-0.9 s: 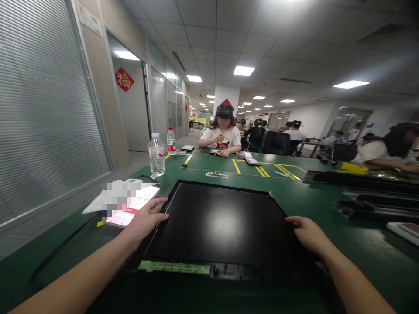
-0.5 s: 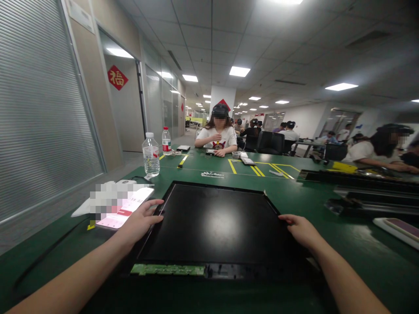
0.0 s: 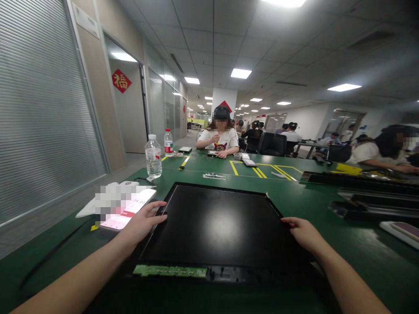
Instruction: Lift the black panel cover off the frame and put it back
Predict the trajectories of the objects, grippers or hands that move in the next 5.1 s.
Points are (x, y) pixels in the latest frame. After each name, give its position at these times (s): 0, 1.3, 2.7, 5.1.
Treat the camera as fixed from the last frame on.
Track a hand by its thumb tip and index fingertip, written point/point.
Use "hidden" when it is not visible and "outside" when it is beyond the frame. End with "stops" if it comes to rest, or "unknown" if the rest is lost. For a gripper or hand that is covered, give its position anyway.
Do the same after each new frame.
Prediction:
black panel cover: (219, 226) (221, 223) (222, 218) (315, 202)
left hand: (170, 215)/(167, 203) (172, 212)/(171, 198) (172, 207)/(172, 186) (175, 232)/(182, 218)
right hand: (293, 231)/(279, 221) (289, 228)/(280, 221) (283, 216)/(281, 217) (332, 209)/(340, 213)

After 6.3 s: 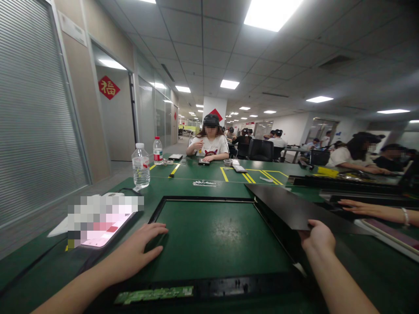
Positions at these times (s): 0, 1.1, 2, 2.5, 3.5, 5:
black panel cover: (298, 209) (293, 209) (292, 209) (292, 210) (293, 207) (217, 212)
left hand: (163, 246)/(170, 233) (163, 246)/(170, 234) (163, 246)/(170, 234) (164, 246)/(171, 234) (162, 246)/(170, 234) (151, 212)/(153, 202)
right hand: (306, 221)/(317, 223) (299, 224)/(306, 223) (299, 224)/(305, 223) (299, 224)/(305, 224) (300, 219)/(306, 218) (282, 216)/(272, 206)

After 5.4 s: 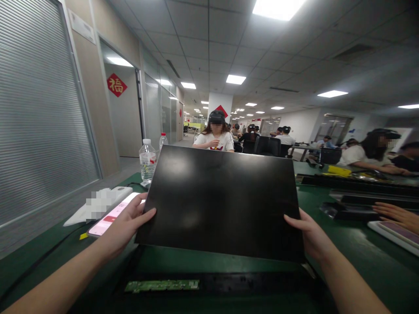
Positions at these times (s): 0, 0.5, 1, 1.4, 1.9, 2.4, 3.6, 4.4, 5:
black panel cover: (223, 201) (225, 200) (223, 205) (219, 216) (219, 220) (219, 222) (218, 222) (217, 222) (218, 225)
left hand: (156, 207)/(157, 195) (158, 208)/(158, 195) (161, 211)/(160, 198) (166, 219)/(165, 207) (167, 225)/(166, 206) (167, 230)/(167, 212) stops
right hand: (284, 215)/(278, 202) (288, 216)/(286, 209) (285, 214)/(280, 208) (276, 217)/(272, 217) (275, 219)/(273, 219) (275, 219)/(271, 219) (276, 221)/(272, 205) (276, 224)/(271, 211) (279, 218)/(280, 209)

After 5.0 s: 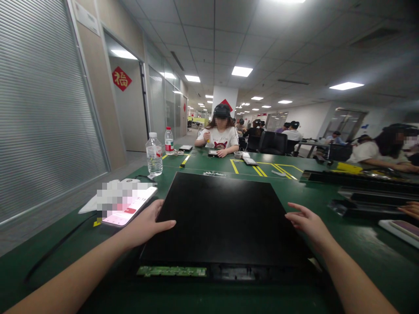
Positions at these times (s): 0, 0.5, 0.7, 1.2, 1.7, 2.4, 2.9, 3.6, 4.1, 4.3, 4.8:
black panel cover: (224, 218) (225, 217) (224, 216) (223, 220) (221, 223) (217, 217) (211, 216) (219, 221) (220, 221) (221, 223) (224, 226)
left hand: (177, 219)/(175, 203) (176, 221)/(175, 203) (176, 221)/(175, 203) (175, 222)/(173, 203) (175, 225)/(173, 209) (165, 200)/(167, 197) (158, 200)/(162, 191) (170, 212)/(170, 204) (173, 215)/(171, 206) (174, 215)/(171, 208) (174, 218)/(176, 212)
right hand: (286, 213)/(287, 204) (291, 212)/(291, 204) (292, 211)/(292, 204) (290, 212)/(288, 205) (288, 216)/(285, 208) (283, 215)/(282, 207) (285, 208)/(280, 205) (286, 211)/(283, 209) (285, 213)/(283, 211) (283, 213)/(279, 213) (287, 220)/(284, 219)

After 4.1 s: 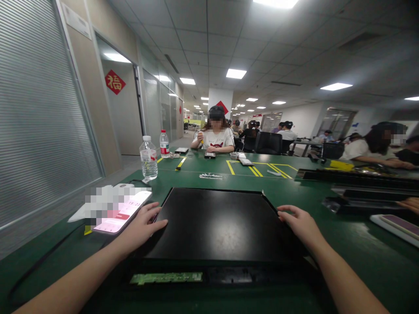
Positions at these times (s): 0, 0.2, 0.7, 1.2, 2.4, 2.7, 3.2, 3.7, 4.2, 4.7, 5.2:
left hand: (167, 219)/(166, 210) (168, 220)/(167, 212) (169, 223)/(171, 216) (166, 222)/(170, 215) (163, 223)/(167, 216) (162, 227)/(167, 211) (153, 274)/(177, 238) (156, 269)/(181, 246) (154, 268)/(180, 243) (168, 239)/(177, 219) (162, 226)/(166, 208)
right hand: (280, 212)/(278, 211) (278, 212)/(275, 212) (283, 219)/(279, 219) (288, 228)/(277, 220) (290, 230)/(276, 221) (290, 228)/(277, 221) (289, 227)/(278, 221) (289, 228)/(278, 221) (290, 227)/(279, 220) (283, 223)/(278, 216) (283, 224)/(276, 217)

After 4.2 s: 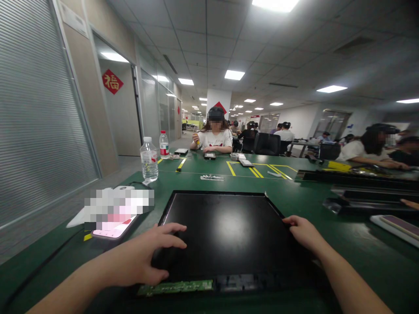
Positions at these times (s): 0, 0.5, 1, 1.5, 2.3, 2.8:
left hand: (159, 275)/(185, 249) (172, 245)/(180, 223) (166, 230)/(168, 211) (166, 231)/(169, 216) (165, 229)/(168, 218) (164, 229)/(169, 219)
right hand: (294, 229)/(282, 222) (287, 225)/(281, 218) (286, 226)/(280, 219) (297, 260)/(282, 214) (302, 276)/(277, 220) (301, 272)/(277, 220)

